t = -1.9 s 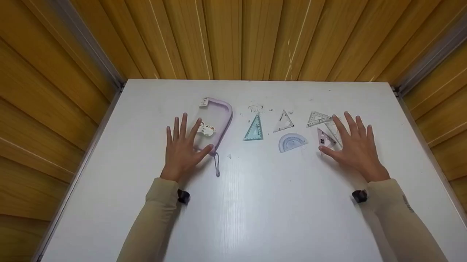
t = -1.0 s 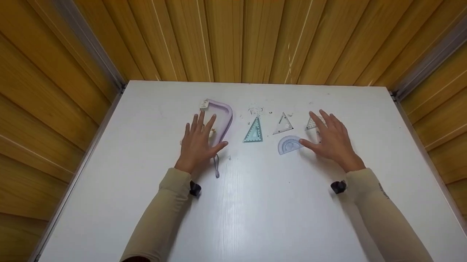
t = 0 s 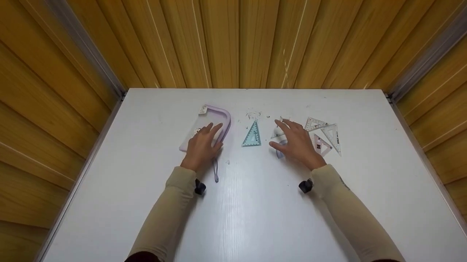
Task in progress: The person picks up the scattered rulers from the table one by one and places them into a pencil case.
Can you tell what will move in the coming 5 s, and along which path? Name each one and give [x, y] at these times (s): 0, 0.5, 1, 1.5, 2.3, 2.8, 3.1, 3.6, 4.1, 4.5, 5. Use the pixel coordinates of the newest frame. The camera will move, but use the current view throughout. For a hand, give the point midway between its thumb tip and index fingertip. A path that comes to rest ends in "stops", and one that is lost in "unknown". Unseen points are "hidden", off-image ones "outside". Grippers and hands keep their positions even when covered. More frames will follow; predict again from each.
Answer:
teal triangle ruler: [252, 136] [252, 136] [252, 136] [252, 136] [254, 135] [259, 133] stops
left hand: [225, 135] [226, 138] [224, 141] [220, 138] [216, 136] stops
right hand: [277, 134] [270, 135] [264, 135] [262, 136] [260, 138] [265, 136] stops

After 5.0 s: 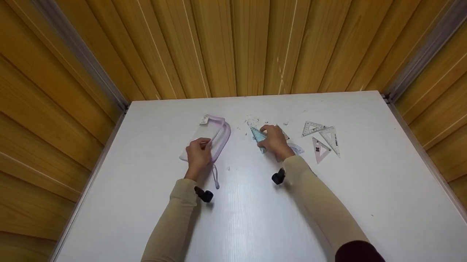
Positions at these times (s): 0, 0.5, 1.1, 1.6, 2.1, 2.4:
teal triangle ruler: [258, 136] [262, 135] [267, 134] [269, 133] [265, 131] [262, 129]
right hand: [263, 140] [269, 136] [276, 132] [278, 130] [275, 128] [271, 127]

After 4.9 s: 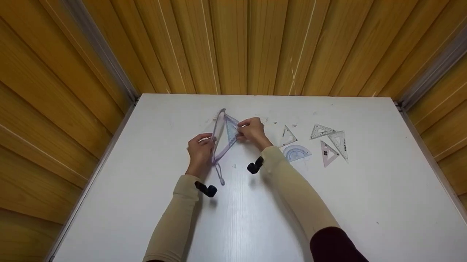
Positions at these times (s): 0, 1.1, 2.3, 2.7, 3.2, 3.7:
right hand: [242, 130] [234, 133] [238, 130] [248, 127] [258, 123] [270, 122]

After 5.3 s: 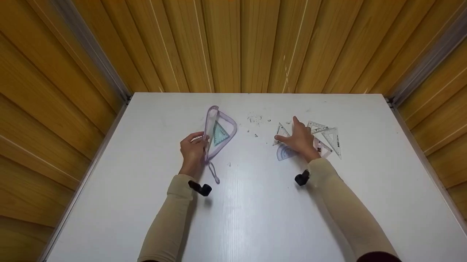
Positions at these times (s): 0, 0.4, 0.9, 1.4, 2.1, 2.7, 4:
clear triangle ruler: [282, 133] [282, 133] [284, 131] [285, 130] [283, 134] [282, 135] [262, 124]
right hand: [289, 129] [286, 132] [288, 131] [288, 131] [290, 132] [289, 131] [268, 119]

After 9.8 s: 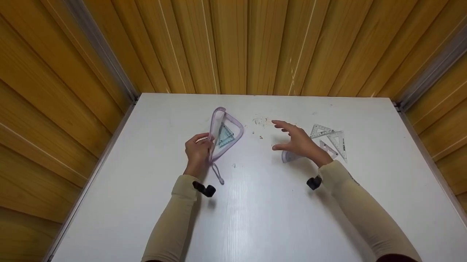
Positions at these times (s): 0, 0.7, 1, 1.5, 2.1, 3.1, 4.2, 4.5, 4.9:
blue protractor: [290, 156] [290, 156] [290, 156] [290, 156] [294, 152] [295, 148] [296, 141] [294, 135] [289, 128]
right hand: [276, 137] [294, 147] [297, 151] [298, 152] [299, 151] [306, 144] [309, 136] [307, 132] [302, 126]

